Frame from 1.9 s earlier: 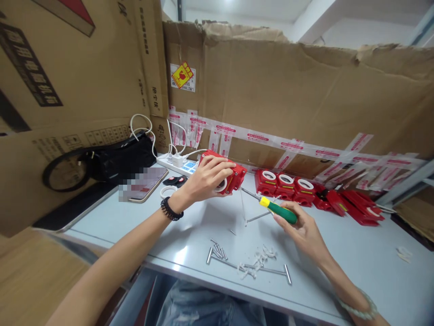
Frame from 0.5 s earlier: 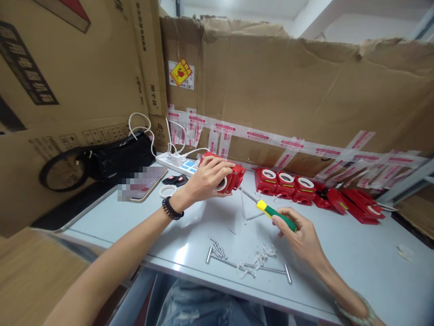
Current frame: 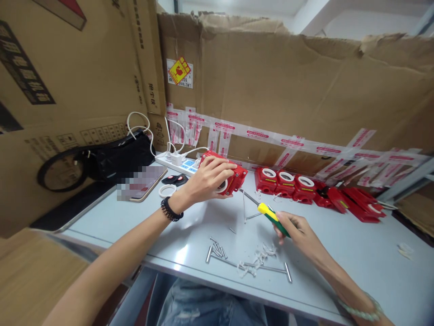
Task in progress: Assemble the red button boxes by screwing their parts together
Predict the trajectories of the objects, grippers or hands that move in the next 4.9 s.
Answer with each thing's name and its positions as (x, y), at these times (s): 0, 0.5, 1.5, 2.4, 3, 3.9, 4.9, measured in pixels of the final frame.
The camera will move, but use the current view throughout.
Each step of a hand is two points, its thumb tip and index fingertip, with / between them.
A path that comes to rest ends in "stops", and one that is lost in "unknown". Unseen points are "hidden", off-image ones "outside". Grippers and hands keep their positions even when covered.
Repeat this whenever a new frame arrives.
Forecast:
green and yellow screwdriver: (269, 214) (273, 214) (275, 212) (302, 207) (316, 210) (266, 197) (348, 187)
assembled red button box with white ring: (225, 177) (226, 176) (225, 178) (241, 186) (273, 217) (248, 205) (252, 178)
left hand: (233, 192)/(237, 177) (234, 192)/(235, 177) (233, 193)/(233, 173) (242, 205)/(247, 176) (271, 212)/(285, 225) (236, 223)/(247, 188) (246, 189)/(249, 168)
right hand: (275, 212)/(279, 233) (272, 222)/(277, 215) (278, 214)/(278, 219) (298, 213)/(304, 208) (311, 218)/(310, 212) (259, 191)/(261, 196) (337, 186)/(344, 189)

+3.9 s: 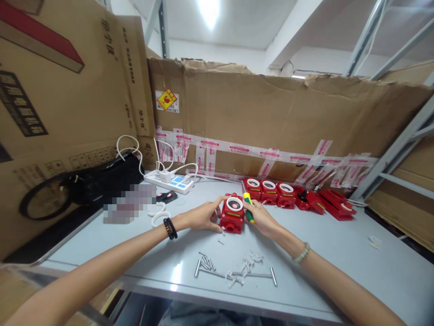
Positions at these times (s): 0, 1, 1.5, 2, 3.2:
green and yellow screwdriver: (248, 205) (315, 189) (356, 195) (323, 193) (325, 188)
assembled red button box with white ring: (233, 214) (237, 188) (242, 189) stops
left hand: (223, 232)/(231, 198) (232, 200)/(234, 180) (238, 201)/(237, 179) (230, 206)/(230, 188) (215, 212)/(218, 197)
right hand: (241, 200)/(244, 205) (306, 189)/(312, 192) (337, 197)/(348, 199) (307, 196)/(320, 200) (311, 195)/(321, 193)

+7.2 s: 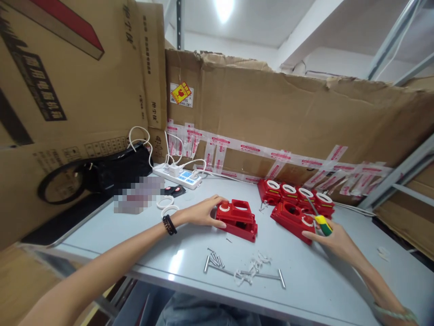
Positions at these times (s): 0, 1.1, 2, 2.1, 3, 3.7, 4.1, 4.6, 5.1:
green and yellow screwdriver: (321, 223) (273, 226) hidden hidden (307, 243) stops
red box cover: (235, 213) (255, 198) (271, 216) (269, 218) (268, 221) (267, 225) (267, 224) (267, 236) (265, 224)
white plastic ring: (170, 211) (170, 211) (171, 216) (181, 219) (255, 214) (254, 216) (254, 216) (256, 221) (252, 211)
left hand: (226, 227)/(231, 204) (251, 221)/(246, 193) (180, 224)/(181, 213) (187, 226)/(191, 211) (259, 241)/(256, 202) (258, 245)/(256, 206) (262, 244)/(257, 206) (258, 248)/(267, 212) (253, 214)/(251, 198)
right hand: (306, 229)/(316, 228) (261, 222)/(262, 195) (275, 223)/(266, 199) (270, 228)/(264, 199) (257, 246)/(269, 205) (257, 251)/(265, 206) (258, 250)/(265, 204) (272, 258)/(259, 209) (256, 244)/(272, 205)

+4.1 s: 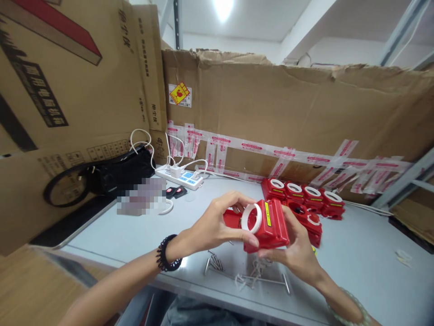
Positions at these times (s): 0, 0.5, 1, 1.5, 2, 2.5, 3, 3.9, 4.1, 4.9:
red box cover: (269, 226) (268, 239) (267, 226) (268, 228) (270, 228) (266, 230) (268, 224) (268, 240) (267, 239) (266, 226)
left hand: (261, 249)/(257, 208) (256, 254)/(266, 214) (251, 216)/(250, 199) (256, 227)/(256, 202) (260, 234)/(262, 204) (250, 236)/(271, 214) (256, 233)/(266, 202) (254, 246)/(271, 211) (256, 244)/(269, 211) (257, 232)/(257, 204)
right hand: (258, 255)/(266, 205) (272, 264)/(260, 210) (256, 248)/(273, 206) (256, 248)/(274, 206) (256, 249)/(274, 208) (260, 250)/(263, 207) (256, 248)/(270, 206) (273, 255)/(260, 210) (271, 252)/(260, 214) (255, 247)/(269, 206)

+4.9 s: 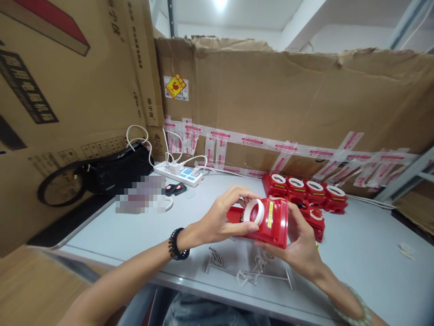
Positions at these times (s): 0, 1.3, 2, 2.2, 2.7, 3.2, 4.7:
red box cover: (269, 223) (271, 232) (269, 233) (265, 232) (264, 231) (265, 228) (263, 221)
left hand: (259, 229)/(259, 201) (255, 244)/(271, 209) (253, 242)/(265, 192) (256, 230)/(261, 196) (255, 227)/(262, 198) (251, 229)/(267, 204) (254, 216)/(257, 195)
right hand: (257, 244)/(271, 202) (272, 252)/(267, 205) (275, 230)/(261, 217) (269, 235)/(261, 218) (269, 235)/(259, 218) (265, 232)/(258, 211) (260, 237)/(262, 198)

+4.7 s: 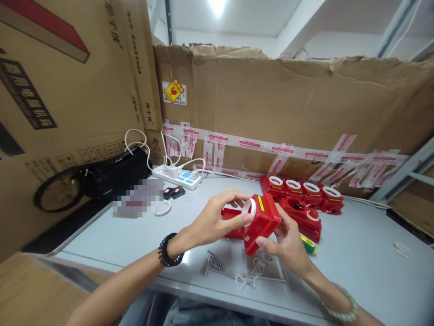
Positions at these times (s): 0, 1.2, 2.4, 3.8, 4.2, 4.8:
red box cover: (260, 223) (267, 234) (271, 239) (207, 199) stops
white plastic ring: (248, 212) (252, 221) (252, 222) (213, 193) stops
black square plate with red mark: (167, 192) (167, 192) (167, 192) (167, 192) (190, 200) (249, 221)
left hand: (251, 218)/(254, 197) (244, 227)/(264, 214) (253, 240)/(272, 214) (175, 191)/(171, 189) unknown
right hand: (257, 238)/(259, 200) (271, 215)/(253, 227) (274, 213)/(250, 222) (258, 225)/(256, 208) (273, 212)/(271, 199) (259, 219)/(255, 212)

